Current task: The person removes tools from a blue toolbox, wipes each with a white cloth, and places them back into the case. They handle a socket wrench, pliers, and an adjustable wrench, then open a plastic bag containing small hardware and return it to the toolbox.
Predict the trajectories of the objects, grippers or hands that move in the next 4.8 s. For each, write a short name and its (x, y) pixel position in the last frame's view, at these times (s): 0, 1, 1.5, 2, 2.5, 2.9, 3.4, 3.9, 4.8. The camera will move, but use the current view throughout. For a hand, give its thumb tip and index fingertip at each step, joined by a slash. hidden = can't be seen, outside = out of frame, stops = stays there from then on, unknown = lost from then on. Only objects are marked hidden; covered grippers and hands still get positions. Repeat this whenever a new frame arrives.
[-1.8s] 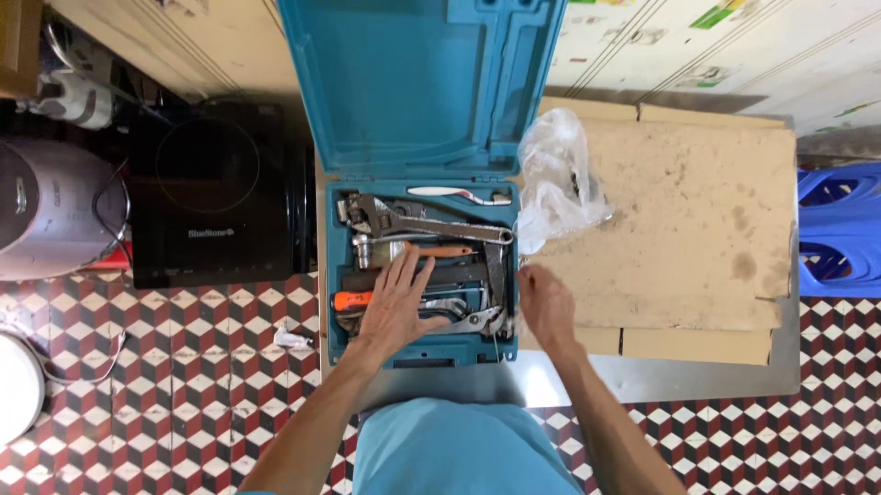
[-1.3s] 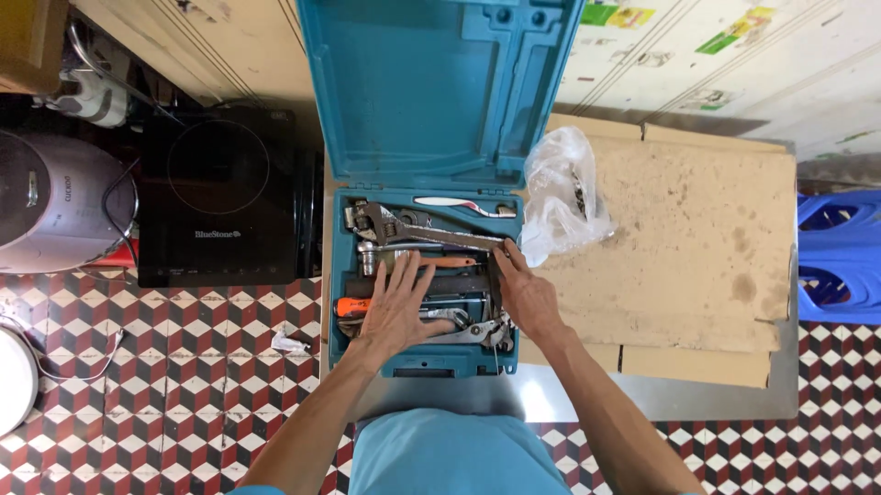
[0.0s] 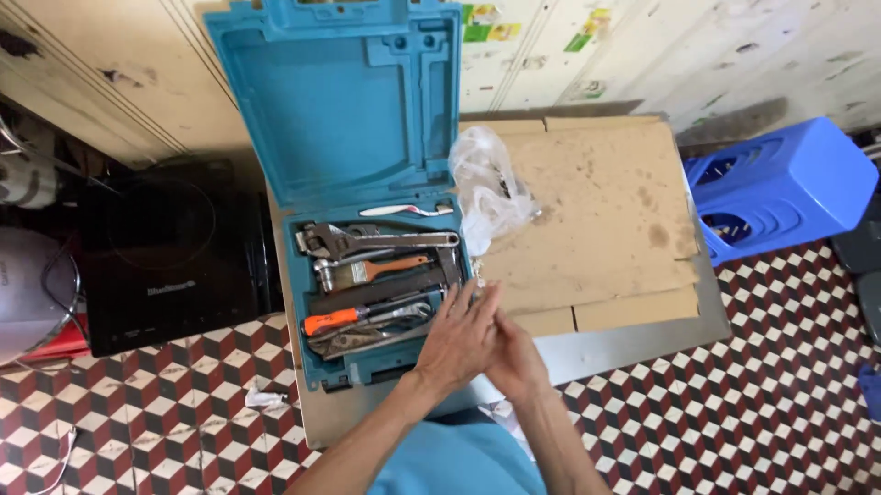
clear plastic bag of small hardware: (490, 190) (532, 227) (630, 274) (602, 266) (615, 277) (599, 280) (630, 276) (659, 283) (667, 275)
left hand: (492, 326)/(497, 289) (620, 259)/(605, 250) (620, 293)/(592, 286) (584, 265)/(581, 273) (600, 279)/(597, 277) (600, 290)/(593, 285) (602, 281)/(594, 274) (618, 290)/(610, 279) (625, 289)/(614, 279)
right hand: (495, 312)/(478, 299) (611, 253)/(606, 257) (691, 255)/(696, 245) (612, 299)/(606, 293) (617, 264)/(613, 250) (574, 282)/(570, 273) (606, 277)/(604, 277) (631, 276)/(625, 280) (617, 266)/(613, 273)

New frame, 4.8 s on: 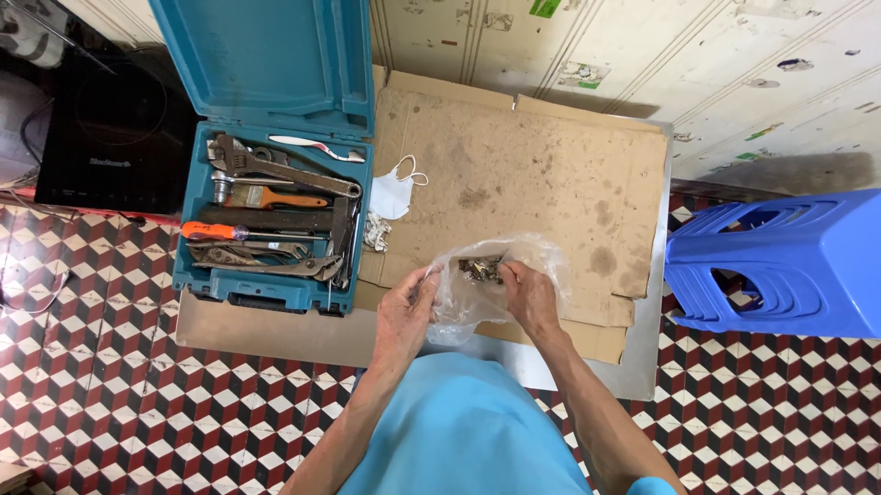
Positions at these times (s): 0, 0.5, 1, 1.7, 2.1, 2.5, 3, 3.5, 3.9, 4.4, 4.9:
clear plastic bag of small hardware: (490, 281) (489, 277) (418, 253) stops
small metal hardware piece: hidden hidden (479, 287) (463, 286) (462, 285) (464, 285) (466, 287) (464, 295) (458, 289) stops
small crumpled white cloth: hidden hidden hidden hidden hidden hidden hidden hidden (491, 318) (498, 298) (494, 303)
left hand: (436, 280)/(439, 268) (448, 283)/(441, 250) (465, 289)/(474, 271) (455, 298)/(456, 293) (452, 295)/(454, 288) (451, 290)/(458, 292) (458, 298)/(460, 293) (452, 294)/(455, 286) (442, 293)/(450, 286) (437, 293)/(448, 286) (446, 292)/(449, 284)
right hand: (503, 268)/(500, 275) (514, 271)/(505, 280) (493, 265)/(486, 283) (482, 266)/(474, 286) (481, 266)/(473, 286) (481, 267)/(474, 289) (484, 268)/(477, 290) (474, 273)/(466, 296) (479, 273)/(465, 275) (465, 290)/(464, 281) (463, 284)/(463, 284)

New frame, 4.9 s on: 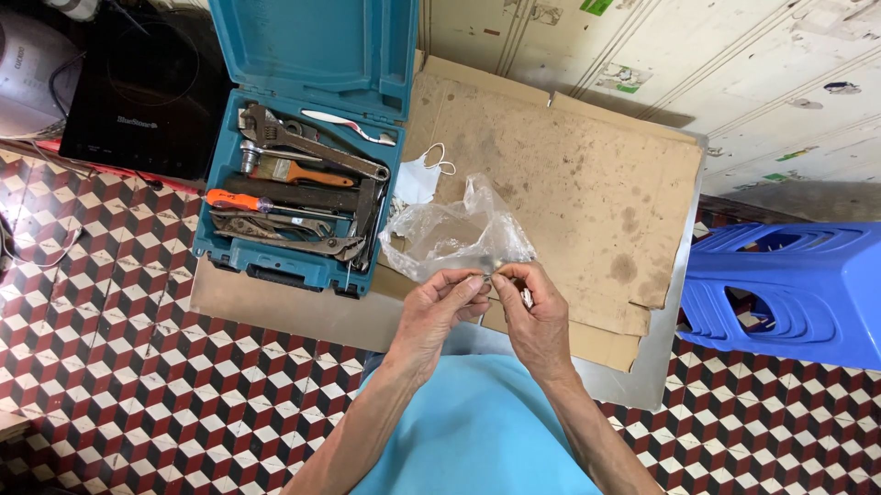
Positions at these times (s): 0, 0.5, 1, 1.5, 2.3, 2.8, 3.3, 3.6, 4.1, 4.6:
clear plastic bag of small hardware: (457, 237) (457, 237) (453, 236) (490, 250) (522, 283) (535, 285) (523, 283) stops
small metal hardware piece: (489, 279) (492, 237) hidden hidden hidden hidden hidden hidden hidden hidden
small crumpled white cloth: (527, 297) (535, 259) hidden hidden hidden hidden hidden hidden hidden hidden
left hand: (479, 281)/(481, 274) (405, 246)/(393, 230) (418, 247)/(420, 256) (468, 293)/(475, 264) (469, 304)/(480, 275) (486, 309)/(498, 281) (477, 308)/(484, 276) (474, 309)/(480, 279) stops
right hand: (498, 275)/(496, 274) (507, 242)/(509, 240) (484, 255)/(491, 247) (516, 282)/(521, 281) (534, 278)/(534, 272) (540, 279)/(546, 279) (548, 285)/(546, 272) (528, 295)/(530, 288) stops

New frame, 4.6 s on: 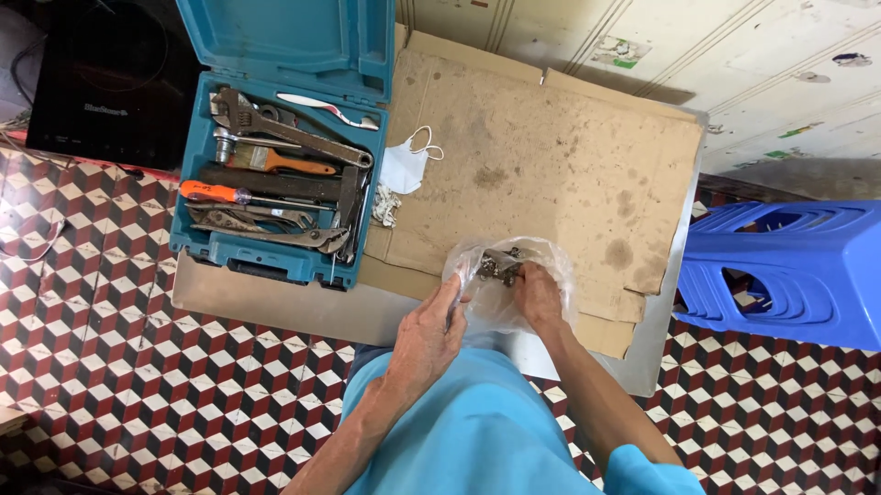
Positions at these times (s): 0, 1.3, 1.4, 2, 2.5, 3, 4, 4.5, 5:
clear plastic bag of small hardware: (507, 282) (490, 272) (488, 271) (480, 262) (493, 256) (489, 229) (480, 235) (473, 241) (487, 232)
small crumpled white cloth: hidden (425, 222) (400, 214) (415, 269) stops
left hand: (457, 313)/(463, 279) (443, 310)/(445, 285) (435, 311)/(438, 292) (427, 266)/(418, 266) (472, 235)/(476, 234) (448, 210)/(451, 218) (446, 199)/(451, 209) (448, 199)/(452, 211) (488, 181)/(500, 182)
right hand: (518, 281)/(521, 278) (438, 211)/(441, 235) (412, 200)/(427, 225) (604, 279)/(599, 258) (500, 259)/(503, 241) (553, 217)/(531, 214) (595, 221)/(590, 204) (475, 256)/(489, 220) (499, 209)/(500, 214)

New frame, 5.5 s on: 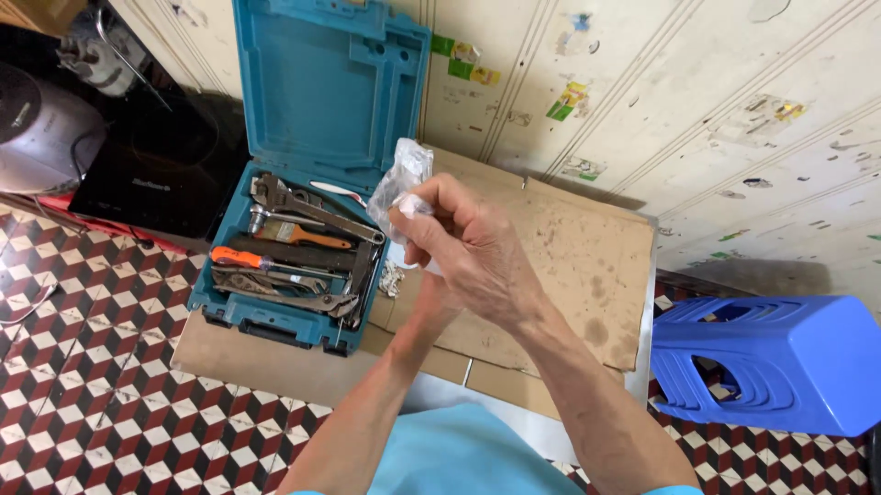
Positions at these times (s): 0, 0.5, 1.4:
clear plastic bag of small hardware: (405, 195) (383, 192) (469, 257)
left hand: (497, 273)/(481, 246) (394, 230)/(405, 243) (428, 270)/(421, 237)
right hand: (403, 211)/(402, 214) (466, 275)/(475, 234) (464, 271)/(464, 270)

